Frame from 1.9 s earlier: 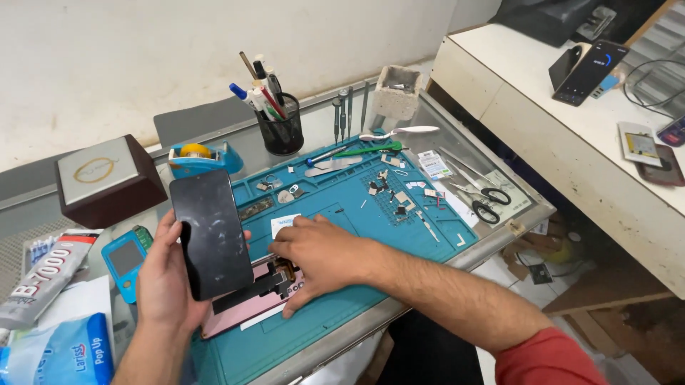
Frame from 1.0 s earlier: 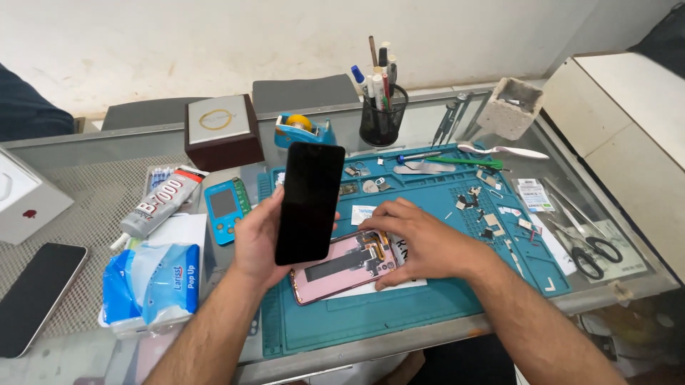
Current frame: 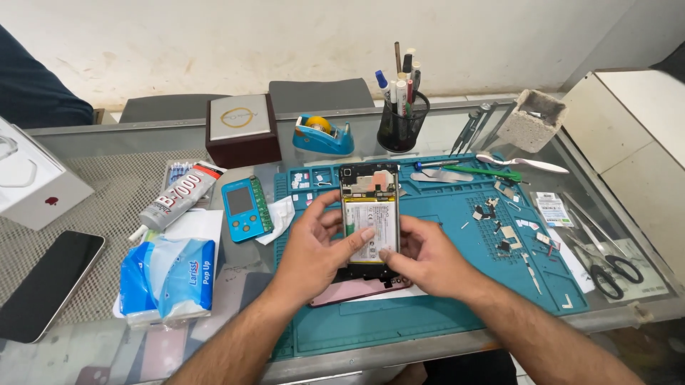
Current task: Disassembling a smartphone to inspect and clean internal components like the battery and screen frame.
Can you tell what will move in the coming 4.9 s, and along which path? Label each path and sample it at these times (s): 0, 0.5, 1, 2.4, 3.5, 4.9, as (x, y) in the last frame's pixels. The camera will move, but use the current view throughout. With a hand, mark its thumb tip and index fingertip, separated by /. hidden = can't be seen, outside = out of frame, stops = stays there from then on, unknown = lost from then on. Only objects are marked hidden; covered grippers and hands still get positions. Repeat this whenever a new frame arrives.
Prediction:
black smartphone with exposed battery: (370, 221) (369, 241) (383, 247) (377, 248) (361, 250) (285, 201)
pink-backed screen assembly: (359, 289) (359, 289) (359, 289) (359, 289) (359, 289) (321, 186)
left hand: (375, 237)/(350, 193) (373, 243)/(376, 215) (385, 253)/(387, 231) (379, 251)/(384, 227) (378, 236)/(371, 226) (279, 174)/(278, 172)
right hand: (373, 254)/(368, 237) (391, 253)/(390, 230) (396, 239)/(411, 221) (416, 229)/(407, 223) (396, 235)/(389, 230) (336, 207)/(337, 173)

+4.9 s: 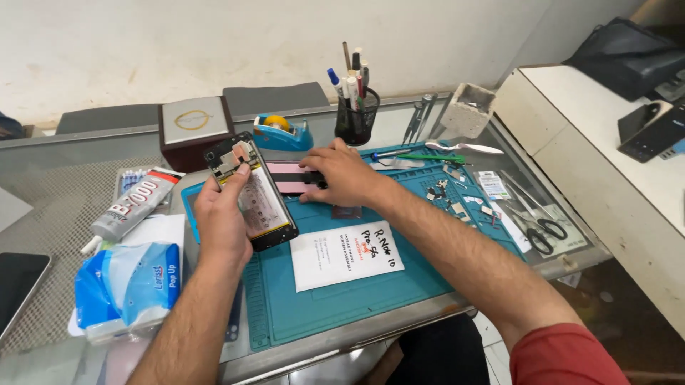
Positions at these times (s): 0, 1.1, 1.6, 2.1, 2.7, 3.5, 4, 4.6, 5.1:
black smartphone with exposed battery: (253, 192) (319, 216) (324, 218) (330, 245) (327, 246) (326, 243) (324, 237) (326, 248) (330, 247)
thin metal pry tool: (516, 215) (525, 204) (486, 204) (374, 247) (366, 247) (385, 245) (391, 247) (397, 250) (371, 254)
white paper card with handwriting: (345, 255) (345, 255) (345, 255) (345, 255) (345, 255) (345, 255) (357, 250) (358, 238) (358, 238)
left hand: (245, 166)/(243, 165) (325, 216)/(313, 191) (329, 218)/(320, 196) (341, 236)/(337, 207) (338, 234)/(334, 222) (335, 229)/(332, 218) (332, 227)/(335, 211) (339, 239)/(337, 217) (342, 235)/(340, 218)
right hand: (303, 197)/(301, 165) (525, 197)/(523, 196) (492, 216)/(479, 204) (381, 254)/(370, 242) (374, 255)/(361, 244) (376, 256)/(374, 241) (372, 261)/(370, 219) (399, 264)/(394, 253) (373, 261)/(368, 252)

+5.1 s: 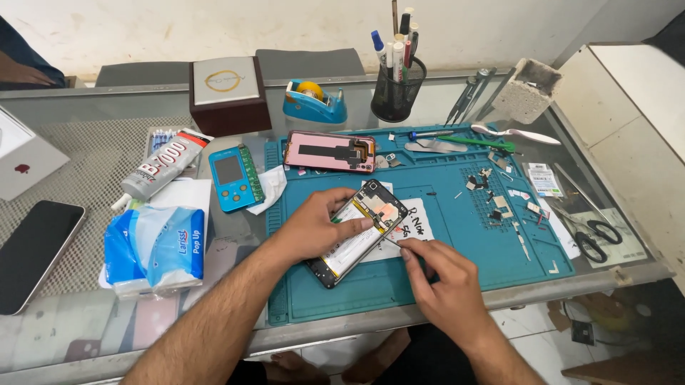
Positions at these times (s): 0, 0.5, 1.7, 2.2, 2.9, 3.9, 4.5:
thin metal pry tool: (402, 247) (394, 251) (376, 262) (378, 261) (377, 263) (382, 255) (377, 262)
right hand: (404, 254)/(399, 244) (399, 257)/(393, 248) (386, 267)/(379, 259) (386, 267)/(381, 258) (385, 270)/(381, 262) (388, 267)/(383, 259) (383, 272)/(378, 265)

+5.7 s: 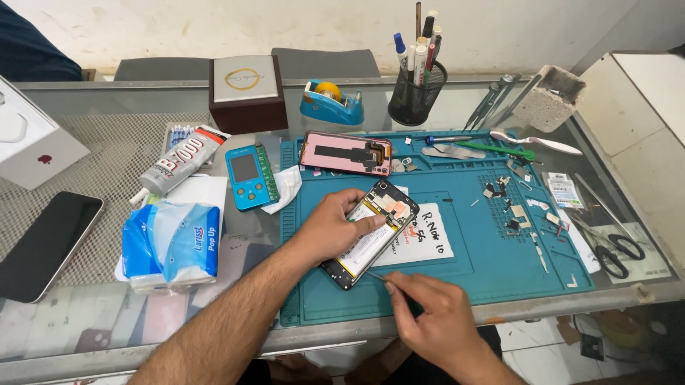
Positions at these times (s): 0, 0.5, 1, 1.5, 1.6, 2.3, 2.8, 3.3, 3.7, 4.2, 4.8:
black smartphone with exposed battery: (369, 234) (369, 233) (369, 233) (369, 231) (368, 229) (375, 236) (370, 227) (404, 255) (413, 266) (409, 261) (396, 256)
thin metal pry tool: (383, 279) (382, 279) (382, 279) (399, 261) (408, 250) (584, 207) (588, 219) (594, 236) stops
white and pink toothbrush: (535, 140) (535, 140) (535, 140) (535, 140) (535, 140) (535, 140) (537, 140) (502, 294) (462, 338) (462, 321) (438, 322)
left hand: (384, 219)/(380, 208) (383, 218)/(380, 208) (383, 217)/(380, 206) (384, 214)/(381, 205) (385, 216)/(381, 204) (385, 235)/(382, 198) (382, 224)/(382, 190) (411, 255)/(412, 219) (421, 265)/(420, 232) (417, 258)/(414, 226) (401, 244)/(409, 227)
right hand: (394, 285)/(389, 280) (393, 286)/(386, 280) (392, 285)/(385, 279) (407, 270)/(403, 262) (418, 262)/(413, 251) (593, 200)/(590, 198) (534, 141)/(538, 133) (510, 295)/(492, 273) (478, 337)/(466, 317) (469, 331)/(459, 311) (447, 325)/(436, 307)

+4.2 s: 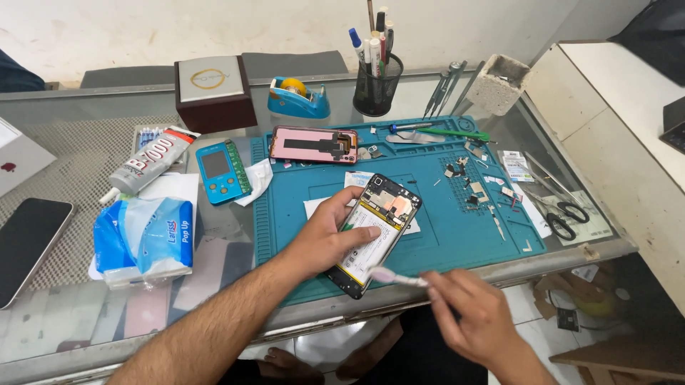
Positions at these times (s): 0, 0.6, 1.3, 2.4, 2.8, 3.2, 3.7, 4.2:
black smartphone with exposed battery: (374, 236) (361, 232) (349, 202) (343, 198) (343, 196) (342, 197) (354, 194) (371, 203)
white and pink toothbrush: (420, 281) (394, 281) (417, 248) (418, 234) (364, 273) (377, 270) (430, 225) (403, 217)
left hand: (379, 232)/(376, 204) (364, 220)/(372, 205) (349, 195)/(346, 174) (342, 189)/(341, 168) (341, 190)/(338, 170) (340, 189)/(337, 170) (333, 186)/(344, 165) (376, 225)/(359, 156)
right hand: (431, 294)/(422, 278) (409, 289)/(398, 274) (427, 270)/(418, 255) (430, 259)/(425, 240) (386, 284)/(380, 266) (396, 279)/(390, 264) (392, 256)/(410, 227) (379, 260)/(395, 221)

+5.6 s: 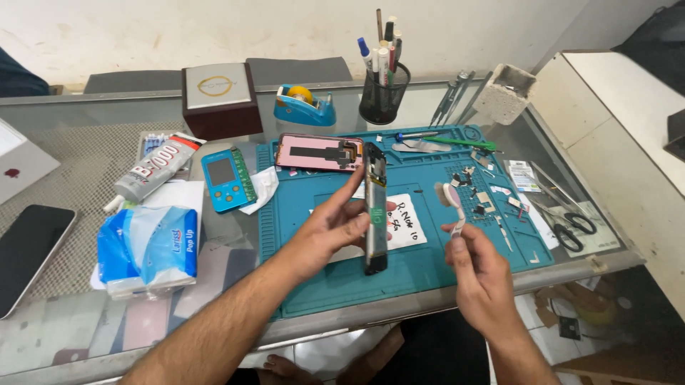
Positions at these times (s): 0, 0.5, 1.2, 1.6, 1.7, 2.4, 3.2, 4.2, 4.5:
black smartphone with exposed battery: (376, 209) (363, 212) (366, 209) (369, 203) (367, 204) (330, 200) (335, 205) stops
thin metal pry tool: (544, 212) hidden hidden (551, 210) (551, 202) (518, 191) (371, 189) (370, 196) (374, 192)
white and pink toothbrush: (458, 225) (593, 186) (567, 179) stops
left hand: (365, 218)/(362, 164) (349, 204)/(381, 181) (352, 234)/(368, 178) (355, 223)/(367, 187) (355, 221)/(364, 189) (329, 175)/(337, 169) (352, 180)/(340, 189) stops
right hand: (460, 240)/(446, 229) (590, 189)/(591, 186) (567, 208)/(565, 203) (557, 195)/(552, 191) (559, 196)/(550, 192) (520, 193)/(514, 184) (388, 193)/(376, 189) (392, 204)/(380, 203) (396, 197)/(383, 196)

